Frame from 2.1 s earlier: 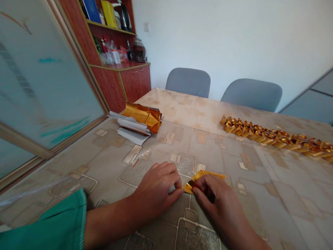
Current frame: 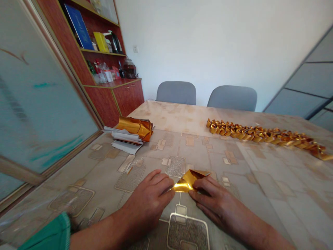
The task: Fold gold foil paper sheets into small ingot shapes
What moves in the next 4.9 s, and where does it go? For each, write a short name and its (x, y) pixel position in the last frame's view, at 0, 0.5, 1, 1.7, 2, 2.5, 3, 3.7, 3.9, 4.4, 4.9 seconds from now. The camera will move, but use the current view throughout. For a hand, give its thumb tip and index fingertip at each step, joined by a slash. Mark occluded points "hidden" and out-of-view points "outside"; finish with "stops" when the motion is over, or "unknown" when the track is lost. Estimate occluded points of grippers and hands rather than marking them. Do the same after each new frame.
folded gold foil paper: (188, 182) (194, 182) (191, 182) (192, 180) (192, 179) (198, 195) (194, 195) (194, 191) stops
left hand: (171, 196)/(176, 197) (188, 184)/(195, 183) (185, 185)/(193, 174) (185, 185)/(193, 168) (182, 179)/(191, 164) (196, 194)/(189, 197) (185, 210)/(191, 206) (185, 212)/(196, 200) (185, 212)/(195, 201) (186, 215)/(196, 199) (187, 214)/(198, 200)
right hand: (197, 201)/(187, 198) (209, 184)/(198, 177) (197, 183)/(193, 174) (203, 172)/(201, 173) (203, 174)/(199, 174) (213, 202)/(210, 212) (202, 205)/(201, 208) (200, 188)/(200, 193) (200, 189)/(200, 192) (199, 186)/(200, 191) (198, 184)/(202, 185)

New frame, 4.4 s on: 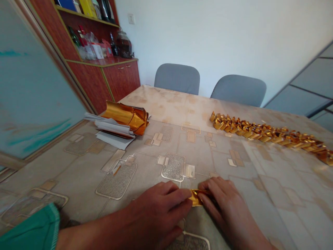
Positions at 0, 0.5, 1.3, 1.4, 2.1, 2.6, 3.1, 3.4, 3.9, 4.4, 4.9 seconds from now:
folded gold foil paper: (195, 198) (195, 198) (198, 198) (197, 198) (199, 197) (197, 198) (197, 197) (201, 197) (201, 198) (191, 193) (193, 198)
left hand: (184, 230)/(196, 209) (185, 227)/(198, 211) (181, 224)/(198, 209) (180, 222)/(198, 207) (176, 245)/(198, 210) (179, 249)/(189, 217) (188, 215)/(181, 215) (188, 213)/(182, 215) (183, 235)/(200, 213) (190, 198)/(189, 191) (195, 203)/(193, 200)
right hand: (200, 191)/(201, 198) (199, 190)/(203, 191) (212, 209)/(203, 203) (208, 223)/(199, 206) (215, 241)/(200, 208) (212, 231)/(200, 204) (203, 210)/(198, 199) (215, 203)/(209, 190) (216, 224)/(204, 209) (201, 190)/(198, 191) (195, 197)/(197, 200)

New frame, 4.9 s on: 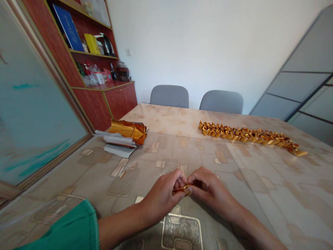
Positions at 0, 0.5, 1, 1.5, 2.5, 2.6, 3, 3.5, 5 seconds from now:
folded gold foil paper: (185, 189) (189, 192) (181, 172) (186, 175) (184, 181) (183, 180) (182, 175) (185, 178) (182, 174)
left hand: (187, 193)/(185, 190) (185, 189)/(183, 195) (181, 169)/(176, 174) (186, 173)/(182, 177) (184, 177)/(181, 175) (184, 177)/(180, 176) (187, 179)/(184, 179) (190, 183)/(187, 185) (186, 177)/(183, 177)
right hand: (187, 188)/(188, 190) (194, 180)/(193, 181) (206, 163)/(199, 161) (189, 178)/(191, 182) (189, 195)/(181, 192) (188, 196)/(181, 193) (190, 185)/(189, 191) (188, 184)/(194, 193) (187, 182)/(192, 189)

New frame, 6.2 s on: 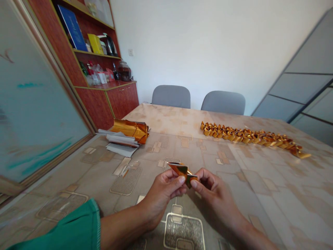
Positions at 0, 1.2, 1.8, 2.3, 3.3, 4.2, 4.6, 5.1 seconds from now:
folded gold foil paper: (185, 175) (193, 177) (185, 172) (185, 172) (196, 197) (184, 183) (184, 183) (189, 183)
left hand: (188, 178)/(187, 177) (197, 190)/(189, 196) (189, 181)/(184, 185) (187, 178)/(182, 183) (191, 184)/(190, 188) (185, 178)/(177, 178) (190, 184)/(180, 186) (190, 181)/(188, 187)

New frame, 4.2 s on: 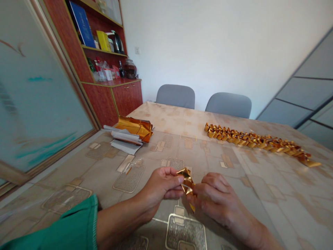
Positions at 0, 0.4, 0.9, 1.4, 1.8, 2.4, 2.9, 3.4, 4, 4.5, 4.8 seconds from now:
folded gold foil paper: (187, 185) (188, 184) (193, 185) (194, 184) (193, 184) (193, 182) (195, 182) (195, 186) (192, 183) (192, 184) (194, 186)
left hand: (189, 179)/(180, 179) (194, 186)/(183, 187) (195, 183)/(192, 189) (194, 182)/(194, 186) (197, 187)/(195, 189) (196, 183)/(190, 186) (195, 184)/(191, 185) (201, 193)/(192, 194) (196, 185)/(186, 189) (198, 187)/(187, 190) (198, 187)/(192, 185)
right hand: (193, 203)/(184, 201) (190, 192)/(188, 197) (193, 188)/(196, 188) (197, 185)/(195, 190) (193, 186)/(197, 194) (196, 189)/(197, 191) (194, 190)/(199, 189) (195, 195)/(201, 192) (195, 185)/(198, 193) (194, 188)/(197, 194) (196, 186)/(198, 193)

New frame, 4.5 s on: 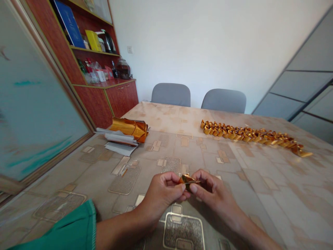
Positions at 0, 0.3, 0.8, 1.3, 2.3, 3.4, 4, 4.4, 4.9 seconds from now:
folded gold foil paper: (188, 181) (190, 183) (188, 181) (187, 182) (189, 183) (191, 189) (191, 198) (189, 185) (192, 181)
left hand: (193, 184)/(183, 188) (194, 185)/(188, 183) (189, 181)/(181, 184) (190, 183)/(184, 184) (191, 182)/(185, 181) (192, 187)/(184, 191) (194, 194)/(186, 196) (189, 182)/(184, 182) (188, 184)/(184, 186)

